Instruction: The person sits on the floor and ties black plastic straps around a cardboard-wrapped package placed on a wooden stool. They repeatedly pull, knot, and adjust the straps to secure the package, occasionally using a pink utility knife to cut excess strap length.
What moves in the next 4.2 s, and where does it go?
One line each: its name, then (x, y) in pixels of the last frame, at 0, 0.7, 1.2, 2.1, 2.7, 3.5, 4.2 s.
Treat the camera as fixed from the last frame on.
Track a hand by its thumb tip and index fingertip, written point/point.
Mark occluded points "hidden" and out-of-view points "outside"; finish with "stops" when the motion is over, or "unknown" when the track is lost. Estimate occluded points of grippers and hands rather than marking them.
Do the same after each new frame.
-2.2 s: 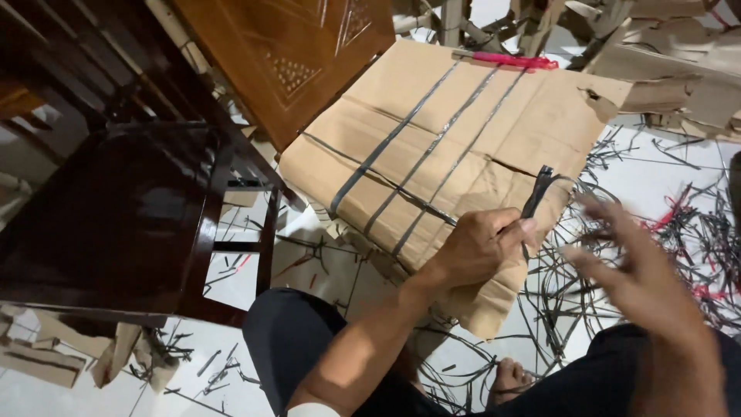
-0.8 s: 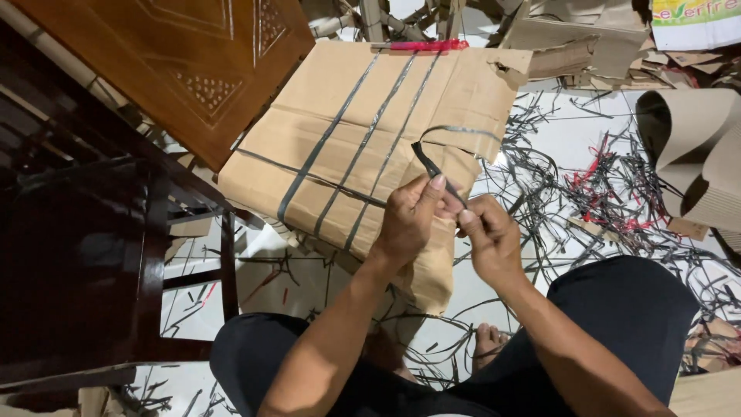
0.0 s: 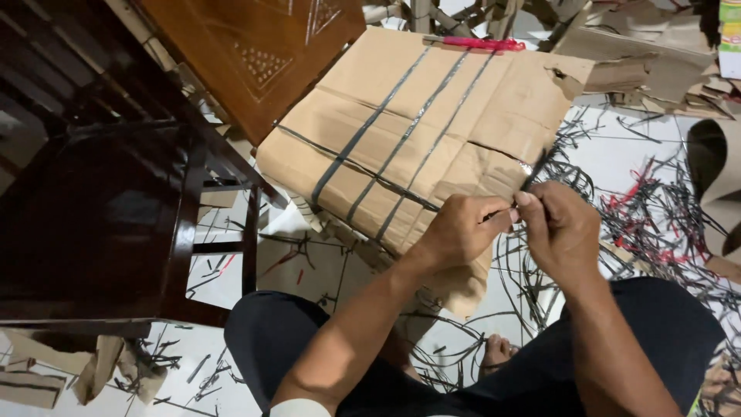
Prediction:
black plastic strap: (515, 206) (497, 198) (502, 208) (490, 207) (462, 183) (473, 187) (472, 186)
left hand: (509, 213)/(510, 226) (463, 181)/(456, 206) (493, 207)/(477, 214) (476, 189)/(460, 208) (471, 187)/(465, 203) (298, 154)/(281, 172) (448, 188)/(437, 194)
right hand: (521, 192)/(525, 210) (560, 213)/(571, 236) (579, 219)/(590, 243) (515, 201)/(510, 220) (472, 208)/(475, 177) (482, 194)/(472, 204) (478, 190)/(471, 209)

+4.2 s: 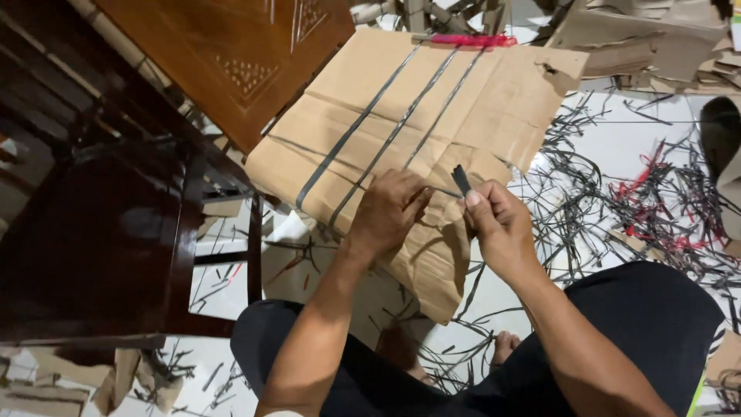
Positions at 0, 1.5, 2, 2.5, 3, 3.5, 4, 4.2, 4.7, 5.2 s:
black plastic strap: (461, 188) (508, 203) (499, 196) (506, 191) (509, 203) (499, 195) (501, 200) (504, 206) (503, 196) (500, 206)
left hand: (437, 191)/(428, 197) (502, 200)/(514, 193) (501, 186)/(506, 189) (500, 190)/(506, 187) (505, 190)/(506, 193) (502, 184)/(505, 189) (486, 183)/(496, 177) (494, 206)/(500, 207) (500, 207)/(499, 218) (492, 197)/(479, 209)
right hand: (467, 192)/(461, 212) (495, 210)/(502, 219) (488, 215)/(498, 217) (577, 223)/(585, 244) (493, 212)/(489, 211) (496, 215)/(499, 206) (491, 212)/(496, 214) (504, 210)/(502, 208) (511, 198)/(511, 204) (518, 207)/(521, 224)

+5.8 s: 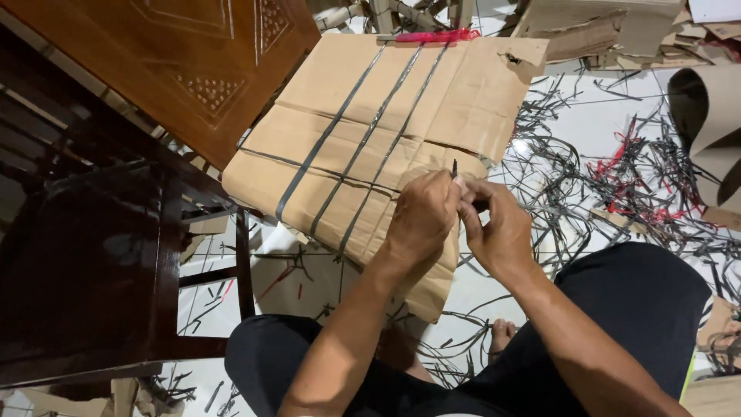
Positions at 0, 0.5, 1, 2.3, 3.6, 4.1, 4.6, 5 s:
black plastic strap: (456, 185) (450, 206) (453, 204) (466, 212) (491, 217) (499, 213) (486, 206) (484, 203)
left hand: (460, 182)/(448, 198) (440, 182)/(437, 169) (452, 215)/(442, 212) (457, 172)/(451, 202) (504, 198)/(487, 205) (493, 215)/(489, 219) (485, 206)/(474, 214) (482, 208)/(467, 214)
right hand: (462, 199)/(470, 182) (461, 200)/(462, 206) (462, 202)/(460, 207) (502, 198)/(492, 220) (492, 219)/(480, 234) (519, 208)/(510, 227) (517, 166)/(512, 139) (491, 211)/(481, 202)

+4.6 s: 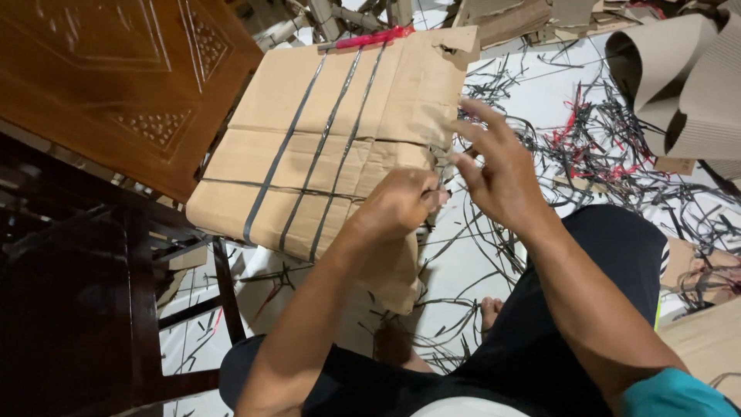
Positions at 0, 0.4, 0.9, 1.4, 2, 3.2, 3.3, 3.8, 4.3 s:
black plastic strap: (441, 192) (439, 190) (429, 198) (424, 199) (426, 203) (416, 203) (415, 205) (420, 219) (418, 215)
left hand: (440, 193)/(431, 202) (437, 195)/(425, 204) (433, 202)/(425, 199) (424, 207)/(425, 197) (421, 203)/(422, 196) (420, 200)/(406, 192) (421, 204)/(409, 194) (416, 198)/(420, 199) (416, 200)/(421, 202)
right hand: (453, 151)/(447, 127) (447, 196)/(437, 190) (436, 212)/(436, 226) (430, 210)/(426, 219) (427, 209)/(431, 226) (420, 206)/(420, 196) (417, 204)/(420, 197) (421, 198)/(424, 200) (422, 187)/(421, 197)

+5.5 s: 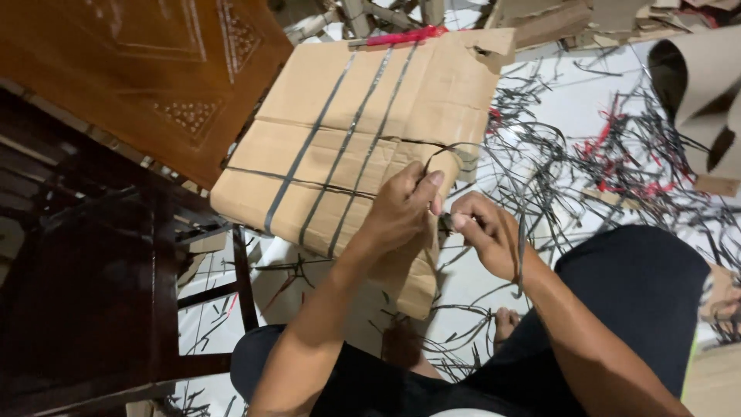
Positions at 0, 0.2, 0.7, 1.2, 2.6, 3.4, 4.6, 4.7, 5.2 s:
pink utility knife with red cord: (393, 39) (393, 39) (393, 39) (393, 39) (393, 39) (393, 39) (552, 64) (567, 126) (504, 235)
black plastic strap: (443, 218) (436, 215) (436, 204) (442, 211) (468, 205) (460, 192) (446, 185) (443, 187) (452, 186)
left hand: (441, 171)/(434, 195) (432, 163)/(430, 187) (421, 153)/(423, 183) (431, 207)/(428, 198) (459, 221)/(455, 217) (452, 203)/(451, 205) (448, 195)/(441, 200) (446, 195)/(439, 198) (449, 189)/(449, 185)
right hand: (456, 214)/(457, 224) (461, 209)/(459, 221) (470, 200)/(469, 212) (471, 202)/(472, 219) (475, 199)/(480, 214) (469, 165)/(468, 191) (523, 106)/(515, 104) (554, 140)/(535, 160) (506, 250)/(510, 240)

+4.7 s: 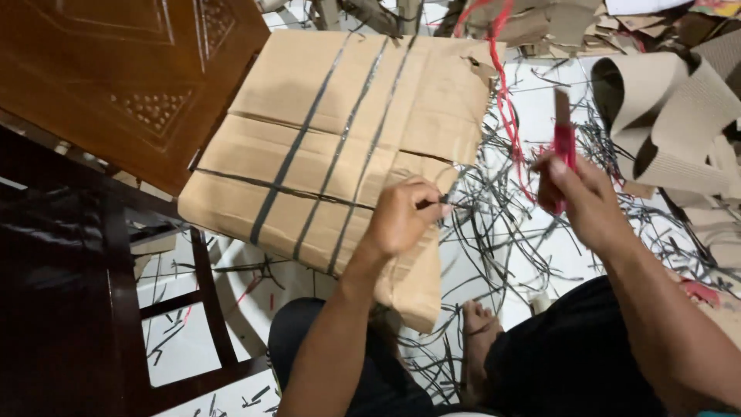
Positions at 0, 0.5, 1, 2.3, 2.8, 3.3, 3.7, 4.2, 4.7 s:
pink utility knife with red cord: (564, 148) (499, 246) (483, 235) (465, 223) (516, 187) (409, 108) (351, 120) (380, 135) (380, 135)
black plastic strap: (447, 200) (458, 202) (457, 202) (452, 206) (411, 126) (394, 224) (367, 220) (395, 207) (382, 194)
left hand: (450, 209)/(442, 211) (455, 205)/(454, 201) (453, 204)/(454, 200) (460, 205)/(458, 205) (384, 154)/(387, 156) (387, 240)/(390, 240) (360, 236)/(365, 239) (346, 219)/(346, 224) (237, 233)/(232, 228)
right hand: (555, 162)/(533, 178) (504, 263)/(505, 252) (487, 248)/(487, 240) (464, 236)/(464, 230) (511, 200)/(509, 193) (420, 135)/(425, 113) (368, 119)/(364, 90) (451, 193)/(446, 210) (515, 139)/(511, 158)

